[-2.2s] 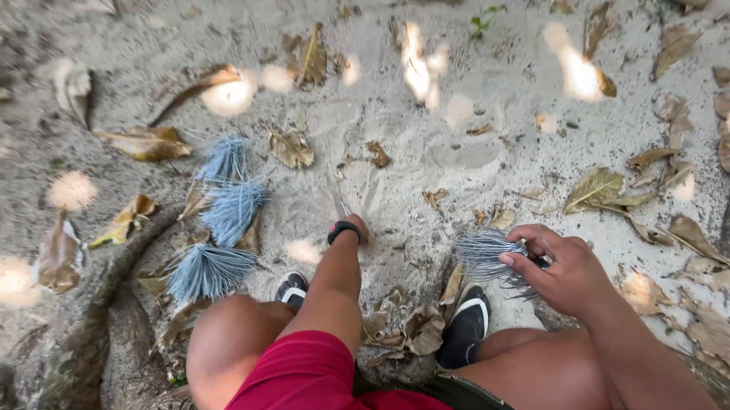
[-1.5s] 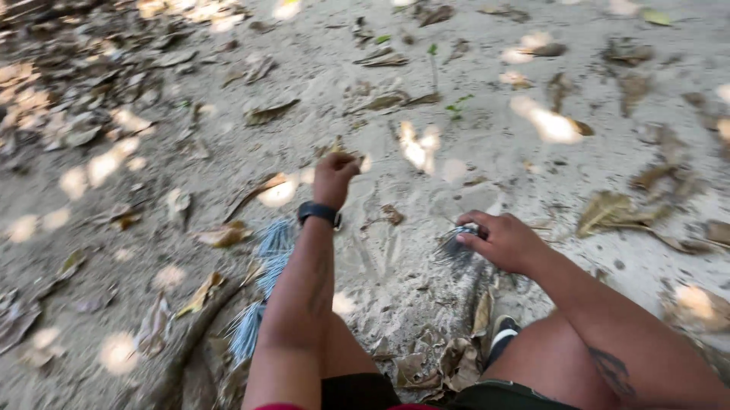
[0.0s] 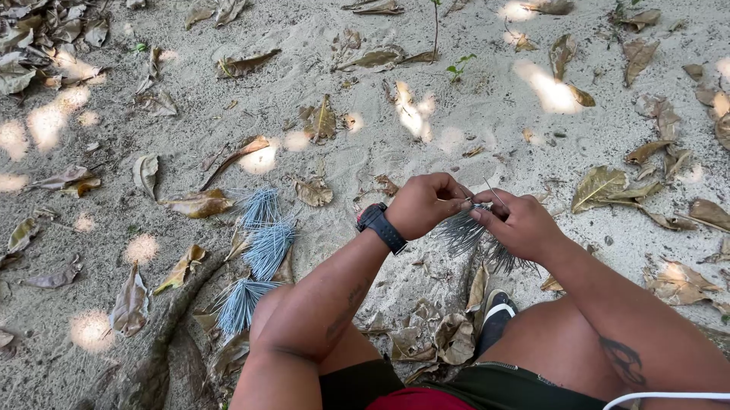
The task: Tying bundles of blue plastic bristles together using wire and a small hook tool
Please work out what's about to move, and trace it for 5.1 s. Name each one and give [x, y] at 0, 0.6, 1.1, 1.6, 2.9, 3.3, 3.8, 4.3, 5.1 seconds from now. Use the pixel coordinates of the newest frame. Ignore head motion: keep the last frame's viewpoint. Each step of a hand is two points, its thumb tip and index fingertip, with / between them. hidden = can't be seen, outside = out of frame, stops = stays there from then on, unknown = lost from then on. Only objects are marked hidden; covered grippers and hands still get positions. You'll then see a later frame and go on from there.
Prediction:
bundle of blue-grey bristles: [477, 231] [479, 232] [491, 228] [494, 230] [442, 207] [438, 227] [417, 220] [429, 225] [431, 244]
left hand: [464, 207]/[459, 202] [468, 207]/[467, 204] [488, 245]/[483, 187] [490, 243]/[488, 207] [425, 222]/[420, 198] [434, 210]/[446, 204] [420, 186]/[419, 186] [430, 184]/[427, 189] [435, 183]/[435, 190]
right hand: [476, 215]/[473, 207] [478, 214]/[480, 201] [490, 205]/[488, 188] [483, 212]/[487, 195] [457, 195]/[445, 188] [445, 204]/[430, 192] [445, 206]/[439, 201] [442, 208]/[444, 200] [448, 199]/[420, 205]

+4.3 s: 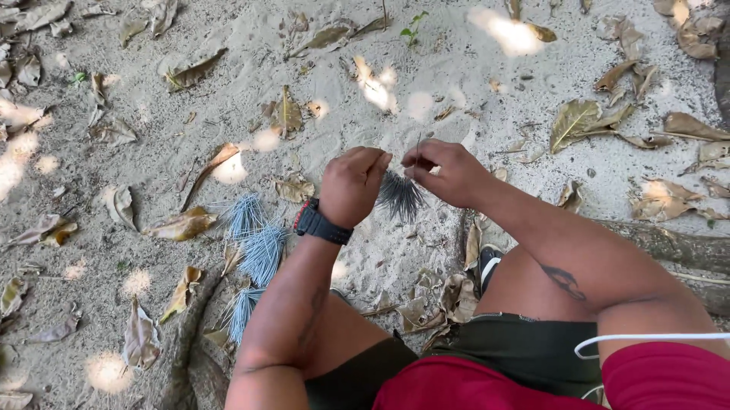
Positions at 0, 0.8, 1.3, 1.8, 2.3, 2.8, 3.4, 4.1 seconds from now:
bundle of blue-grey bristles: [397, 194] [404, 211] [414, 206] [403, 203] [415, 215] [426, 220] [416, 212] [389, 227]
left hand: [387, 153]/[387, 159] [389, 151]/[391, 158] [415, 172]/[413, 173] [386, 141]/[391, 146] [412, 154]/[421, 150] [427, 164]/[418, 147] [410, 164]/[418, 167] [410, 170]/[411, 191]
right hand: [406, 173]/[408, 166] [412, 164]/[388, 176] [409, 200]/[414, 202] [405, 184]/[388, 172] [410, 179]/[394, 186] [410, 181]/[402, 180] [396, 197]/[396, 167] [426, 178]/[418, 147]

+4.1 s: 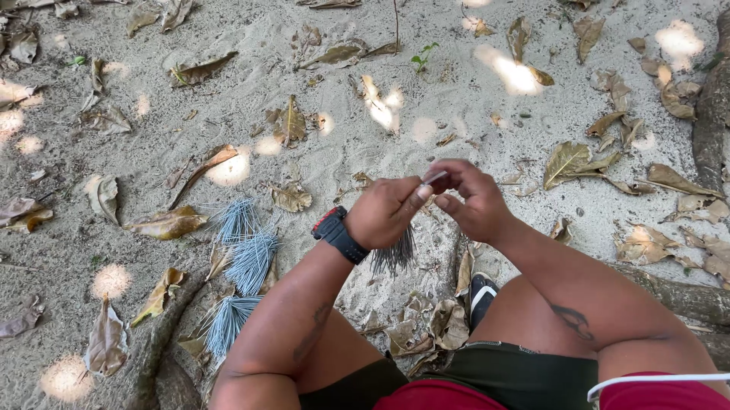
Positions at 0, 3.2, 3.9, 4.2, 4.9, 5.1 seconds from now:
bundle of blue-grey bristles: [395, 241] [411, 249] [439, 230] [432, 245] [385, 263] [388, 277]
right hand: [436, 199]/[430, 168] [412, 222]/[435, 221] [457, 175]/[462, 180] [472, 165]/[476, 152] [469, 189]/[466, 176] [477, 193]/[475, 185]

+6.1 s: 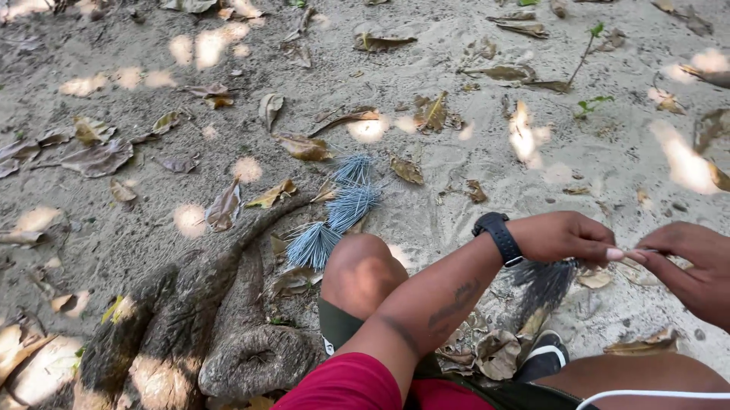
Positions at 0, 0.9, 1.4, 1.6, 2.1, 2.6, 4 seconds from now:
bundle of blue-grey bristles: [545, 279] [546, 268] [533, 244] [542, 245] [579, 253] [607, 243] [626, 240]
left hand: [612, 254]/[601, 269] [599, 225]/[598, 238] [596, 204]/[593, 223] [598, 204]/[599, 219] [612, 208]/[616, 219] [602, 273]/[592, 247] [607, 239]/[602, 224]
right hand: [637, 255]/[638, 254] [616, 220]/[617, 217] [634, 214]/[627, 217] [613, 228]/[613, 218] [578, 246]/[582, 236] [617, 232]/[631, 225] [631, 219]/[645, 216]

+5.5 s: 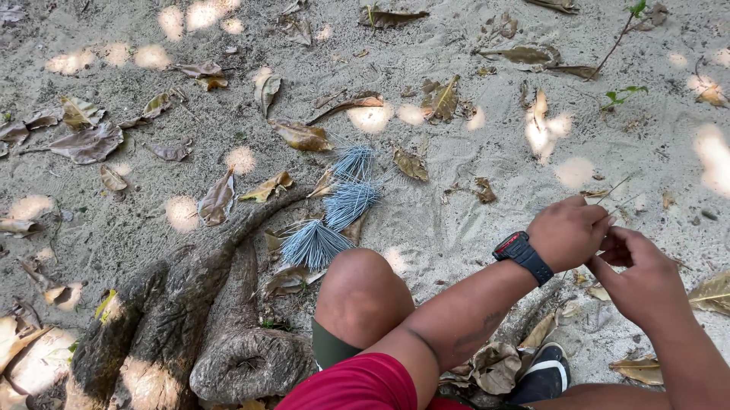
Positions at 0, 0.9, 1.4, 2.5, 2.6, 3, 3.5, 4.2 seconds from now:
bundle of blue-grey bristles: [587, 256] [574, 247] [572, 270] [612, 272] [613, 274] [620, 251] [621, 276] [614, 275]
left hand: [607, 219]/[598, 226] [626, 233]/[624, 229] [633, 238]/[628, 236] [642, 267]/[617, 247] [640, 254]/[616, 235] [619, 219]/[627, 205] [630, 257]/[629, 238] [630, 264]/[636, 248]
right hand: [589, 260]/[608, 242] [604, 253]/[617, 239] [622, 243]/[625, 260] [664, 227]/[635, 238] [666, 227]/[636, 235] [649, 237]/[635, 256] [672, 233]/[644, 241] [667, 232]/[652, 261]

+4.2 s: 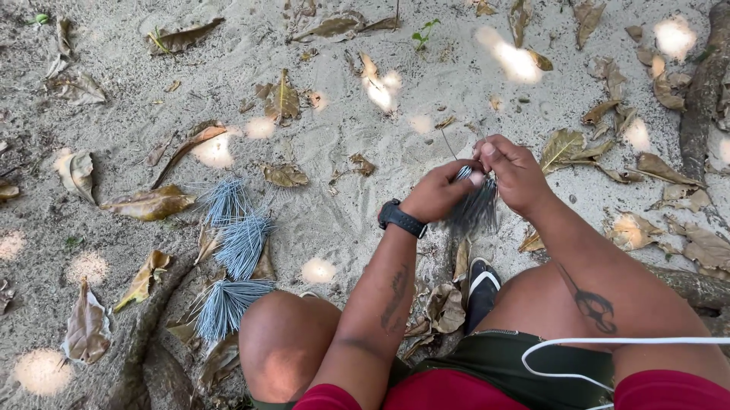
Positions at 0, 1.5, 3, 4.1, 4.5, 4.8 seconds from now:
bundle of blue-grey bristles: [473, 198] [472, 201] [479, 200] [450, 192] [450, 196] [457, 197]
left hand: [479, 184]/[478, 168] [475, 206]/[466, 184] [477, 177]/[479, 173] [427, 140]/[442, 162] stops
right hand: [489, 147]/[491, 174] [474, 160]/[470, 174] [490, 151]/[494, 174] [441, 193]/[458, 177] [453, 188]/[459, 177] [461, 185]/[467, 167]

